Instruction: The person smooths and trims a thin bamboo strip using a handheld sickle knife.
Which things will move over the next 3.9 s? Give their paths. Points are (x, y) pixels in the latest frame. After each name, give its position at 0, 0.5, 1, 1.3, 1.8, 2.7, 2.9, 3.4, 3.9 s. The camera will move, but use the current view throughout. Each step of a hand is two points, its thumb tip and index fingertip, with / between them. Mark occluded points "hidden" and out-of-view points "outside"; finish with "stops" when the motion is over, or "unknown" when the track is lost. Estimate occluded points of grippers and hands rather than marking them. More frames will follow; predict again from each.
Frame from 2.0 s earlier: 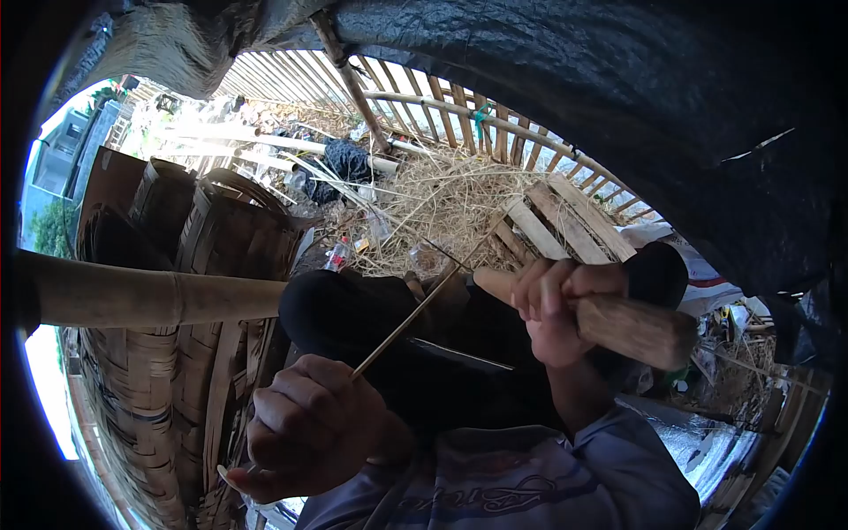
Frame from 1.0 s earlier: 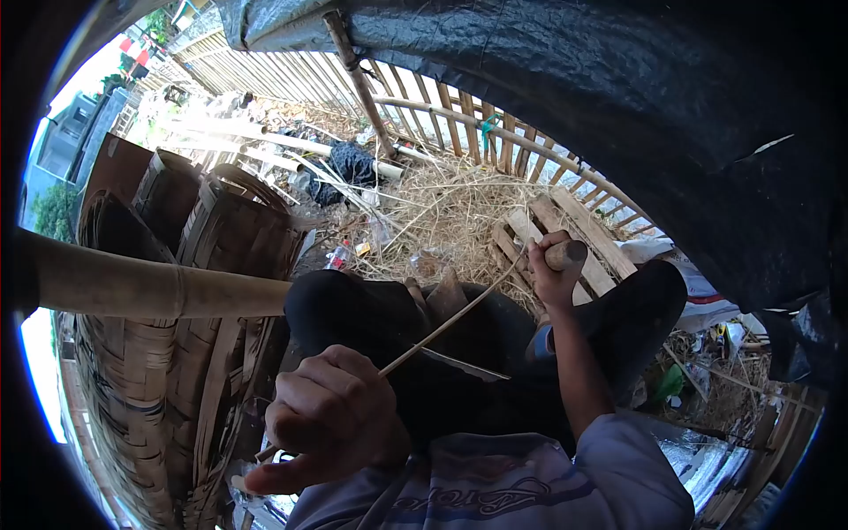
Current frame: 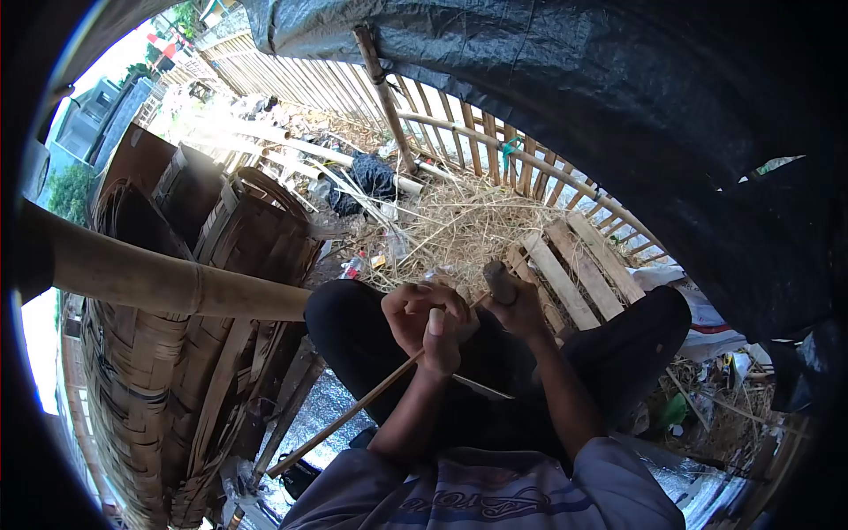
thin bamboo strip: (408, 363) (392, 377) (387, 372) (387, 371) (385, 371) (355, 395) (380, 370) (390, 363) (387, 367)
sickle knife with wooden handle: (500, 282) (500, 284) (487, 292) (486, 292) (484, 295) (507, 285) (578, 292) (563, 346) (548, 349)
left hand: (434, 313)/(422, 293) (434, 327)/(452, 339) (404, 327)/(437, 335) (402, 326)/(430, 343) (411, 330)/(419, 346) (366, 378)/(401, 375) (379, 342)/(416, 356) (392, 333)/(422, 349) (382, 340)/(418, 351)
right hand: (487, 303)/(490, 291) (486, 301)/(489, 289) (476, 308)/(483, 295) (476, 308)/(485, 296) (476, 310)/(483, 295) (488, 300)/(495, 283) (547, 293)/(554, 284) (618, 369)/(625, 345) (572, 376)/(588, 363)

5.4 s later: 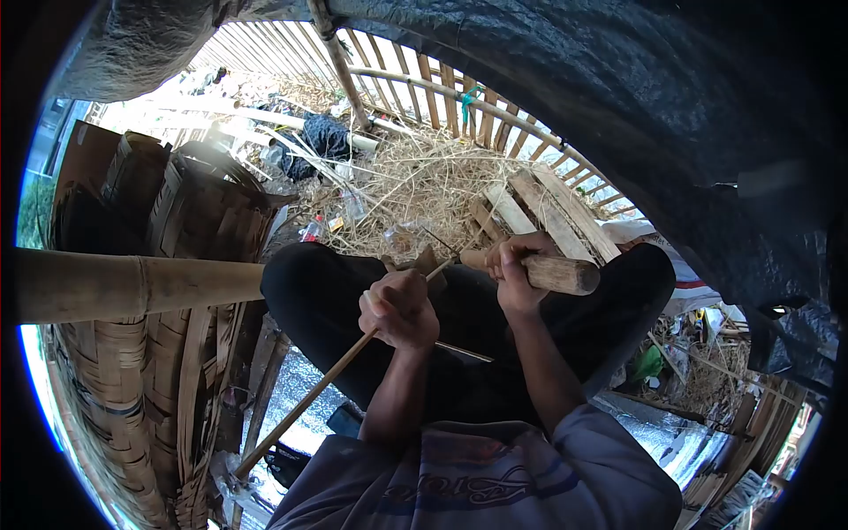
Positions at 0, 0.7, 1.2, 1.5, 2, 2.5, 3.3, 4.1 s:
thin bamboo strip: (363, 342) (372, 306) (373, 282) (325, 297) (290, 308) (280, 296) (271, 303) (274, 304)
sickle knife with wooden handle: (514, 266) (522, 252) (542, 258) (571, 259) (560, 258) (522, 255) (470, 261) (478, 272)
left hand: (356, 312)/(398, 317) (377, 255)/(408, 280) (392, 234)/(415, 259) (330, 269)/(364, 283) (283, 275)/(323, 299) (273, 267)/(312, 285) (264, 281)/(303, 293) (262, 278)/(308, 291)
right hand: (499, 254)/(512, 245) (512, 239)/(515, 245) (536, 236)/(542, 242) (569, 232)/(576, 236) (555, 229)/(563, 232) (517, 230)/(522, 237) (450, 246)/(473, 244) (466, 252)/(489, 251)

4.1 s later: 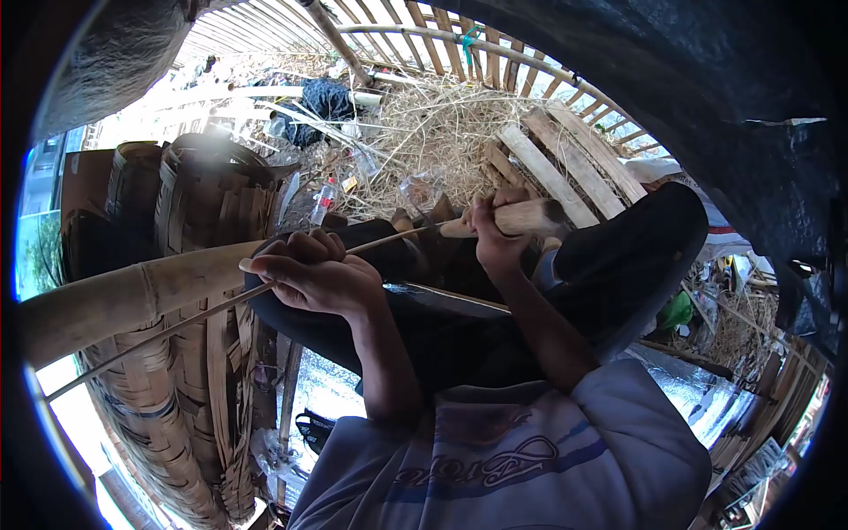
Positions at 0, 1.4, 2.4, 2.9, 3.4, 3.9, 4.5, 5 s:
thin bamboo strip: (262, 289) (273, 272) (285, 266) (271, 278) (269, 278) (274, 273) stops
sickle knife with wooden handle: (490, 223) (532, 203) (495, 214) (494, 213) (498, 213) (505, 206) (496, 199) (511, 204)
left hand: (246, 264)/(297, 269) (264, 247)/(310, 256) (296, 265)/(334, 249) (291, 272)/(330, 251) (281, 276)/(325, 255) (282, 274)/(331, 252) (289, 274)/(335, 252) (289, 275)/(339, 255)
right hand: (475, 202)/(501, 198) (525, 177)/(542, 182) (490, 188)/(509, 188) (479, 194)/(500, 197) (481, 195)/(496, 199) (487, 190)/(499, 193) (479, 200)/(486, 204) (498, 204)/(503, 209)

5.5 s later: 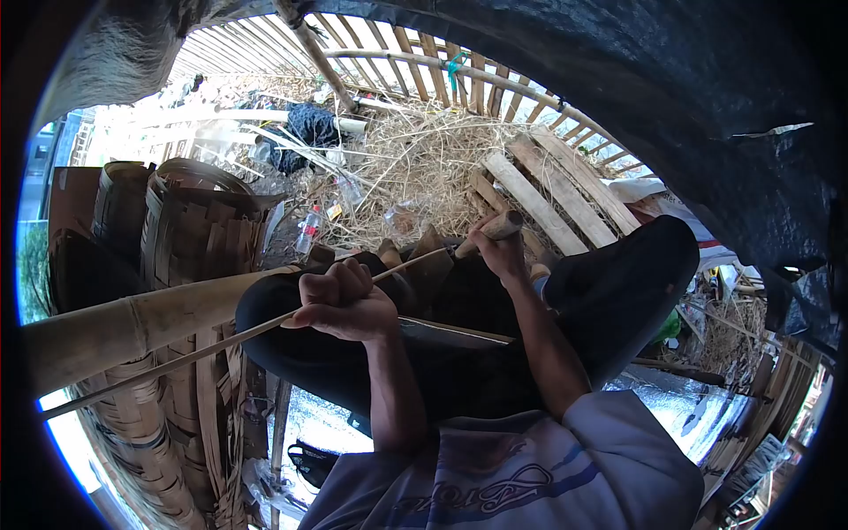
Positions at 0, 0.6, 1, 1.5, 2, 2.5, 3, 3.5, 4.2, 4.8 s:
thin bamboo strip: (276, 323) (279, 320) (276, 323) (269, 316) (266, 312) (266, 315) (266, 318) (268, 317) (266, 319) (266, 309)

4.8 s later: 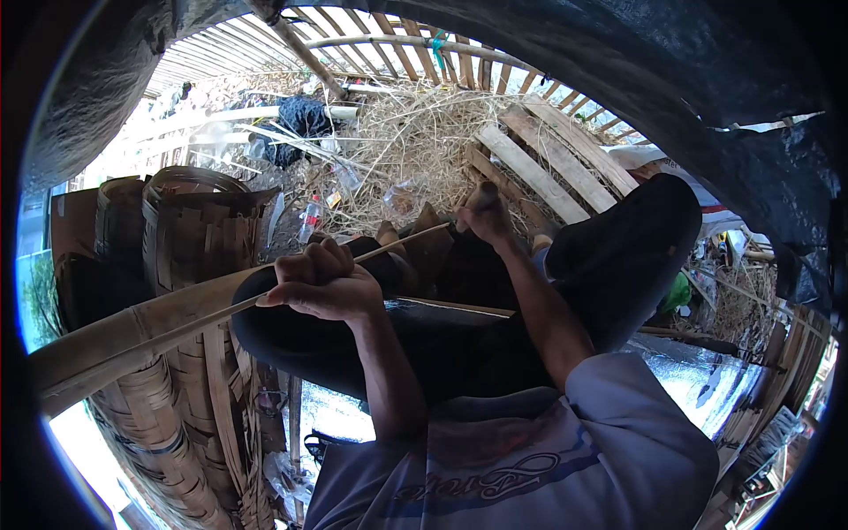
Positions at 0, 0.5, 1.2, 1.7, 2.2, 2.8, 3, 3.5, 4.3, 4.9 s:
sickle knife with wooden handle: (478, 204) (472, 203) (479, 197) (472, 208) (476, 208) (474, 206) (478, 209) (489, 232) (498, 257) (492, 299)
right hand: (461, 211)/(466, 208) (455, 211)/(456, 209) (465, 203)/(465, 204) (457, 216)/(464, 213) (458, 211)/(460, 212) (457, 208)/(461, 206) (459, 212)/(464, 208) (485, 230)/(491, 222) (501, 257)/(510, 251) (488, 303)/(493, 292)

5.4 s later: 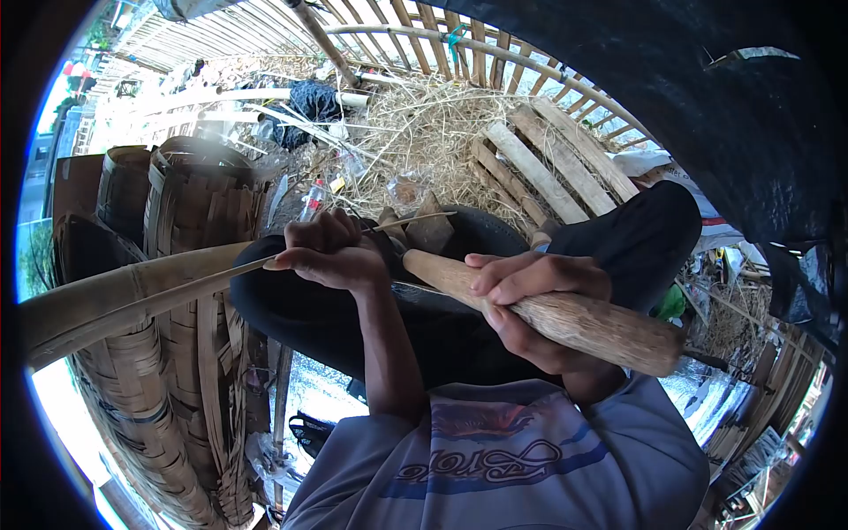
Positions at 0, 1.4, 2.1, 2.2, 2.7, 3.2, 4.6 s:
thin bamboo strip: (258, 265) (264, 259) (265, 264) (269, 262) (280, 262) (265, 271) hidden
sickle knife with wooden handle: (501, 297) (494, 282) (502, 284) (495, 283) (474, 242) (476, 233) (489, 224)
left hand: (269, 269)/(316, 248) (273, 262)/(319, 240) (269, 265)/(319, 242) (277, 266)/(329, 241) (286, 268)/(333, 246) (274, 273)/(322, 250) unknown
right hand: (497, 306)/(507, 299) (496, 294)/(509, 281) (502, 280)/(510, 271) (496, 288)/(502, 281) (457, 243)/(458, 235) (461, 234)/(462, 229) (474, 225)/(475, 220)

